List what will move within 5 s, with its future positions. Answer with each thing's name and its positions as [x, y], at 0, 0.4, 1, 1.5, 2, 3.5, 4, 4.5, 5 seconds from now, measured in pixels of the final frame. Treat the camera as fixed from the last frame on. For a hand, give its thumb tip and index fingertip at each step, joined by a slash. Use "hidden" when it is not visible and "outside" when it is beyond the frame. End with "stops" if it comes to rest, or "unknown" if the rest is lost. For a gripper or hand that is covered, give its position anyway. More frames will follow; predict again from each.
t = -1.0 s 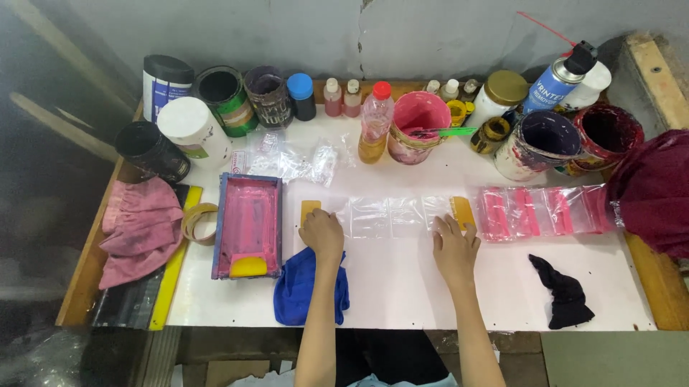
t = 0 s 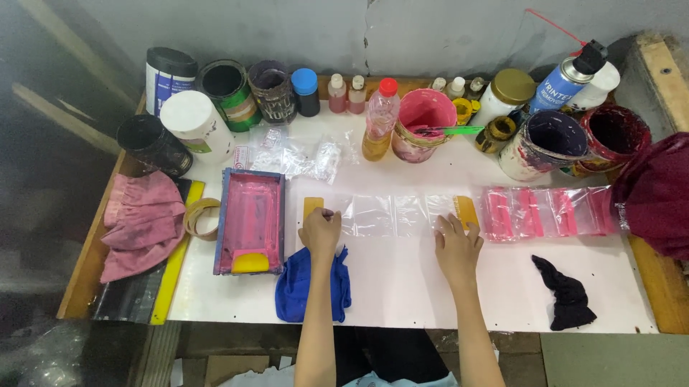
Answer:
pink screen-printing frame with yellow squeegee: [251, 223] [251, 223] [251, 223] [251, 223] [251, 223] [251, 223] [251, 223] [254, 221] [327, 215]
blue cloth: [309, 286] [309, 286] [309, 286] [309, 286] [309, 286] [314, 289] [312, 289] [296, 314] [301, 315]
left hand: [337, 214]/[331, 216] [334, 215]/[325, 209] [325, 215]/[309, 207] [346, 233]/[334, 219] [344, 230]/[338, 231] [341, 260]/[329, 241] [220, 254]/[213, 247] [223, 253]/[225, 254] [298, 246]/[300, 252]
right hand: [439, 234]/[440, 222] [439, 235]/[439, 222] [437, 236]/[436, 223] [450, 233]/[453, 224] [454, 228]/[461, 231] [343, 247]/[339, 227] [310, 282]/[307, 253] [299, 318]/[293, 293] [345, 266]/[356, 234]

